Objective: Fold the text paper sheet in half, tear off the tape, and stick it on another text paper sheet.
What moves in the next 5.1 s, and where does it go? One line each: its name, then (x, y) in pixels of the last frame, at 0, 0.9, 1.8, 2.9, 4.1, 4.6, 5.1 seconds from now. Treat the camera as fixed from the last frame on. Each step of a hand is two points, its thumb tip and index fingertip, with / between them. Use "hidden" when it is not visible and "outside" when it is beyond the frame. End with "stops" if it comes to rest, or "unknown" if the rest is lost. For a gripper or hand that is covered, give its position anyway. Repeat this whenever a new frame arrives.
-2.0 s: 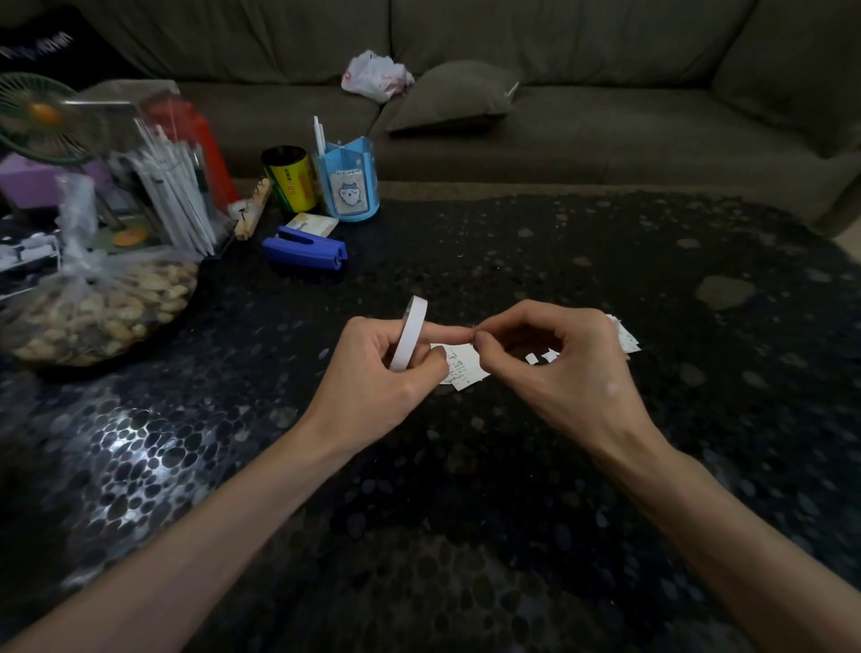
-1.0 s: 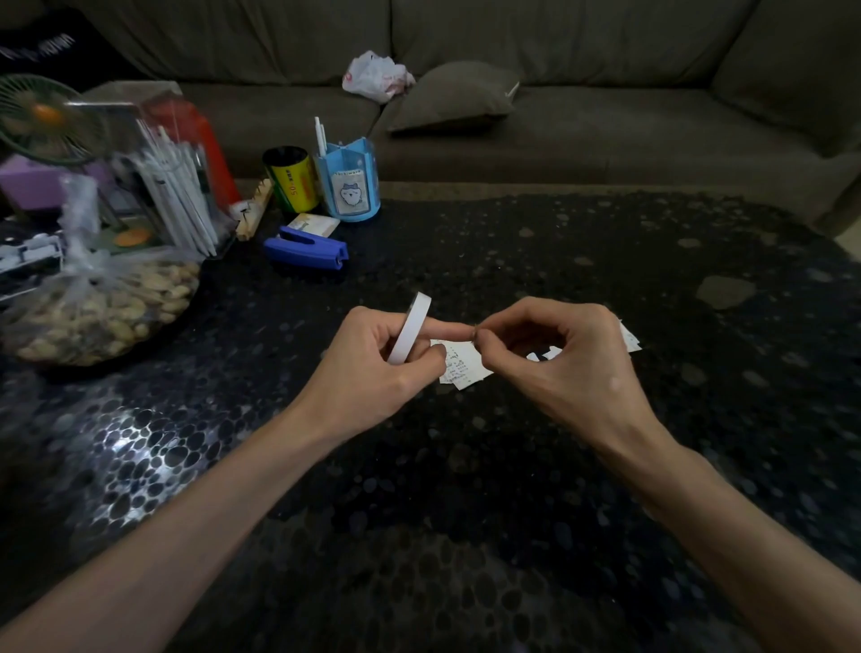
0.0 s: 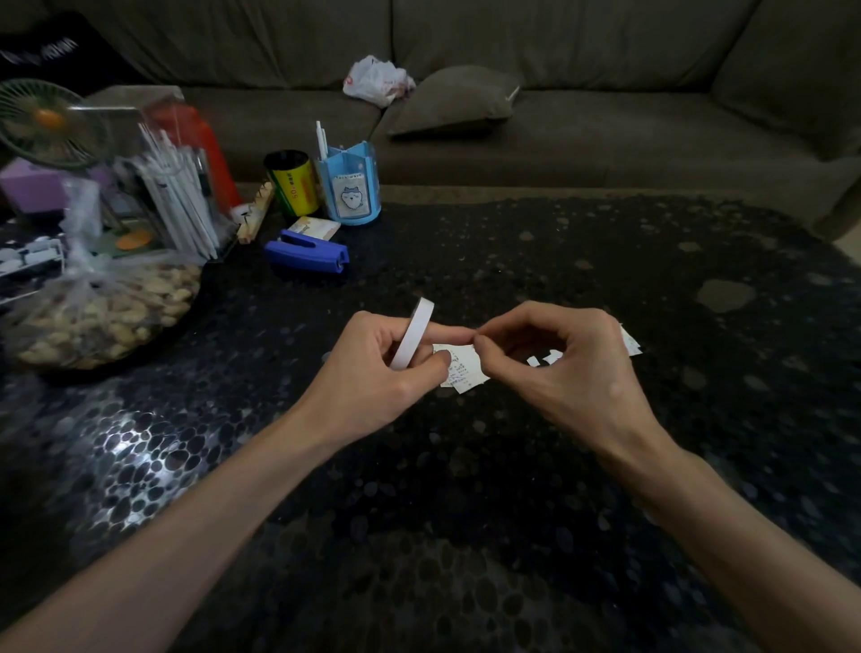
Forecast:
white tape roll: (413, 333) (390, 322) (414, 334) (422, 338) stops
small piece of double-sided tape: (475, 334) (457, 331) (477, 325) (485, 327) (483, 320) (485, 320) (493, 316)
left hand: (442, 354)/(472, 335) (451, 333)/(455, 331) (451, 354)/(475, 325) (453, 360)/(471, 346) (462, 364)/(490, 326) (462, 364)/(489, 339) (456, 371)/(451, 371)
right hand: (483, 344)/(480, 338) (472, 346)/(472, 340) (482, 336)/(477, 329) (485, 343)/(484, 336) (489, 327)/(491, 316) (494, 332)/(489, 323) (505, 327)/(500, 329)

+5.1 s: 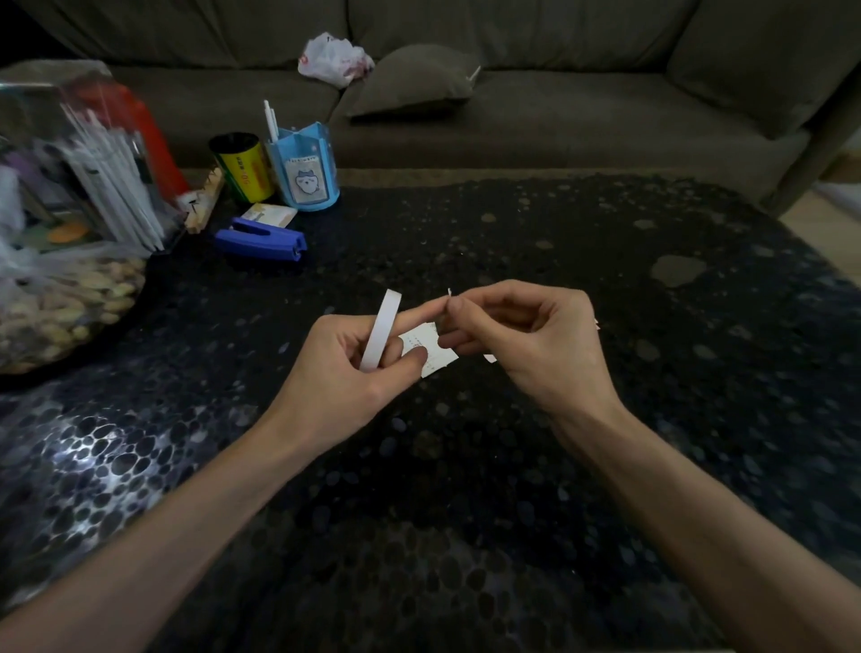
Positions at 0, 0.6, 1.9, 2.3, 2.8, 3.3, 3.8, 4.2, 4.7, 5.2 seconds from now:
white tape roll: (381, 330) (384, 331) (384, 332) (381, 331) (378, 329) (376, 325) (340, 310) (341, 317) (366, 323) (365, 324)
small piece of double-sided tape: (449, 298) (451, 297) (451, 298) (449, 296) (448, 297) (449, 301) (414, 316) (411, 316) (434, 314) (437, 321)
left hand: (414, 355)/(411, 355) (417, 357)/(400, 367) (415, 355)/(424, 351) (414, 354)/(432, 344) (425, 347)/(453, 298) (413, 345)/(433, 329) (404, 319)/(406, 318) (399, 322)/(411, 321) (411, 340)/(436, 314) (422, 342)/(441, 321)
right hand: (460, 308)/(456, 310) (461, 309)/(455, 311) (461, 305)/(454, 309) (458, 308)/(451, 306) (459, 309)/(453, 307) (451, 319)/(451, 304) (448, 308)/(444, 312) (431, 335)/(436, 318) (442, 330)/(435, 314) (439, 339)/(441, 332)

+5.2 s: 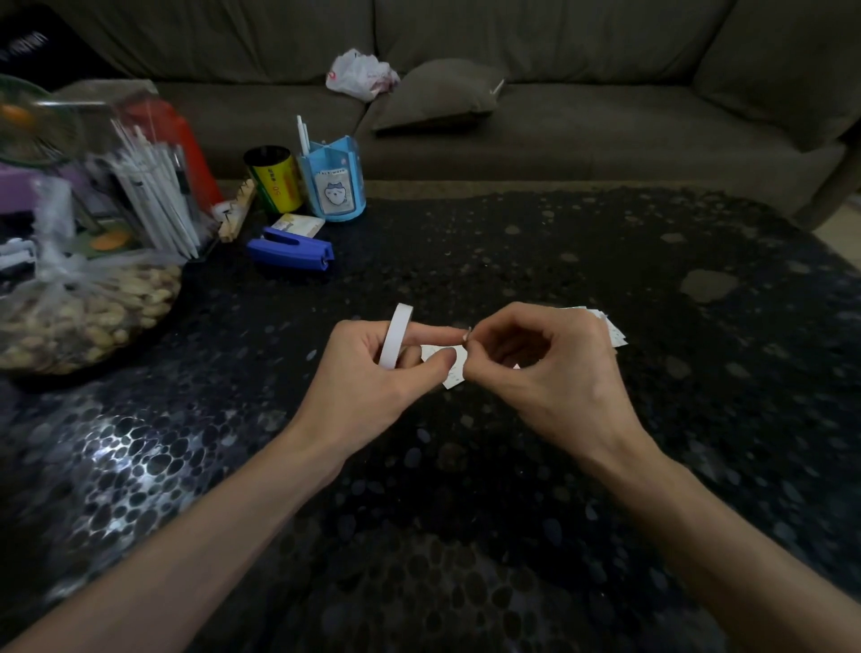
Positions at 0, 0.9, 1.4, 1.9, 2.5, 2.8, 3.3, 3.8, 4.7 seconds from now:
white tape roll: (396, 335) (398, 335) (401, 338) (392, 331) (377, 344) (374, 344) (370, 342) (360, 338) (347, 338)
small printed paper slip: (452, 368) (452, 368) (452, 368) (452, 368) (452, 368) (452, 368) (452, 368) (450, 360) (438, 436)
small piece of double-sided tape: (467, 334) (465, 330) (472, 333) (470, 323) (443, 332) (439, 332) (434, 330) (424, 327) (399, 316)
white tape backing scrap: hidden hidden hidden (474, 323) (526, 355) (540, 352) (537, 384) hidden hidden
left hand: (451, 354)/(471, 334) (449, 357)/(465, 334) (454, 359)/(475, 335) (452, 343)/(466, 330) (433, 361)/(444, 338) (425, 361)/(438, 339) (420, 357)/(432, 334) (411, 350)/(424, 329) (404, 328)/(402, 316)
right hand: (468, 352)/(470, 345) (470, 347)/(463, 334) (476, 345)/(477, 342) (477, 333)/(476, 339) (536, 352)/(538, 354) (570, 353)/(547, 350) (566, 347)/(536, 348) (452, 371)/(448, 336) (459, 434)/(441, 413)

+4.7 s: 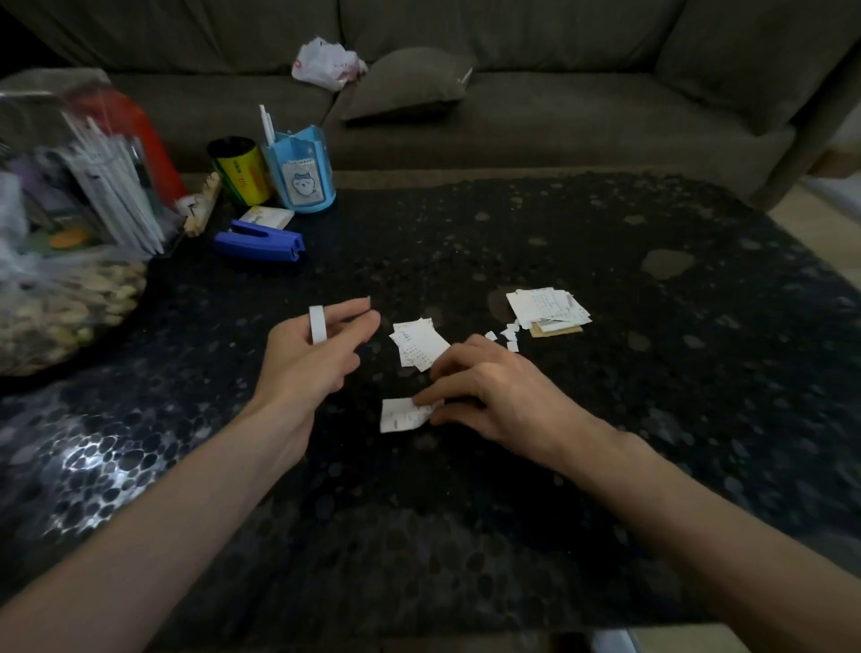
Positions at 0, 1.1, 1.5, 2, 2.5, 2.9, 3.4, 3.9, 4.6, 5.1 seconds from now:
white tape roll: (318, 324) (354, 348) (355, 350) (342, 366) (343, 376) (358, 378) (364, 381) (367, 386) (352, 378) (340, 377)
small piece of double-sided tape: (369, 302) (418, 352) (422, 361) (409, 376) (417, 401) (416, 411) (419, 414) (420, 414) hidden hidden
left hand: (373, 312)/(372, 301) (412, 347)/(421, 355) (415, 356)/(417, 366) (393, 374)/(399, 374) (386, 404)/(387, 386) (400, 429)/(394, 396) (402, 437)/(408, 406) (406, 437)/(414, 425) (403, 430)/(404, 349) (404, 429)/(398, 356)
right hand: (432, 413)/(415, 395) (427, 355)/(427, 355) (429, 360)/(429, 370) (423, 377)/(422, 386) (431, 388)/(420, 410) (428, 388)/(418, 421) (429, 400)/(422, 426) (437, 407)/(429, 430) (420, 400)/(440, 396) (424, 356)/(442, 345)

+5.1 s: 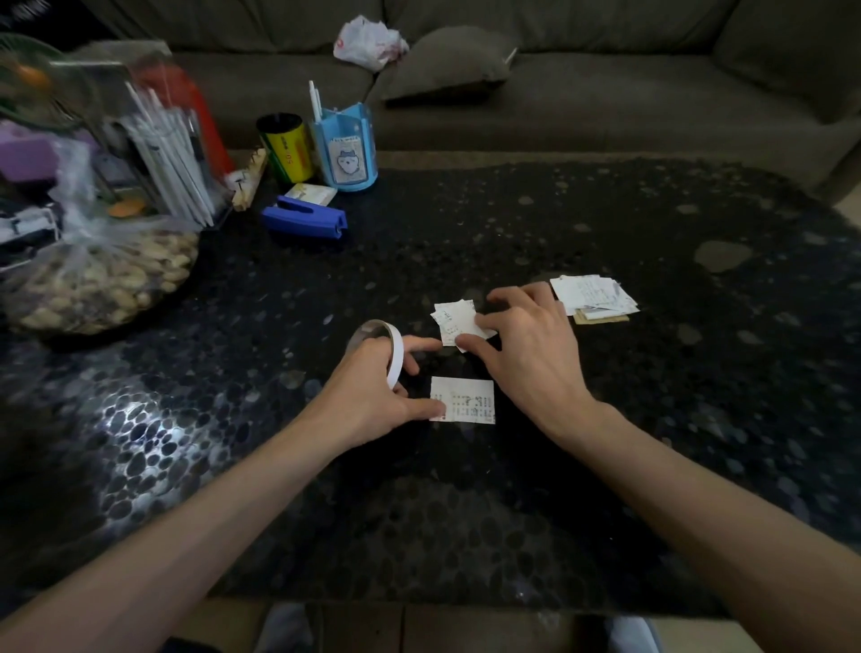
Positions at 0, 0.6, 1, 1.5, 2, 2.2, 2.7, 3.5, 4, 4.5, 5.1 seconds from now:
white tape roll: (383, 351) (354, 320) (362, 329) (363, 344) (375, 345) (381, 346) (388, 347) (392, 347) (395, 346) (401, 339) (400, 319)
small printed paper slip: (463, 400) (471, 420) (471, 420) (471, 420) (471, 420) (471, 420) (471, 420) (468, 409) (473, 407) (487, 408) (501, 346)
small printed paper slip: (464, 324) (431, 337) (457, 355) (467, 394) (464, 398) (464, 398) (464, 399) (464, 401) (465, 400) (473, 404) (478, 346)
left hand: (445, 407)/(440, 335) (421, 317)/(418, 317) (437, 354)/(427, 333) (421, 382)/(419, 351) (437, 397)/(430, 357) (446, 399)/(438, 361) (451, 394)/(447, 374) (456, 400)/(450, 375) (457, 413)/(451, 372) (460, 410)/(451, 366) (463, 332)/(466, 333)
right hand: (465, 337)/(483, 327) (458, 341)/(455, 317) (468, 343)/(472, 343) (484, 374)/(485, 378) (478, 377)/(481, 375) (479, 378)/(480, 376) (475, 378)/(478, 375) (446, 385)/(480, 363) (478, 391)/(485, 354) (474, 392)/(480, 385) (479, 335)/(472, 337)

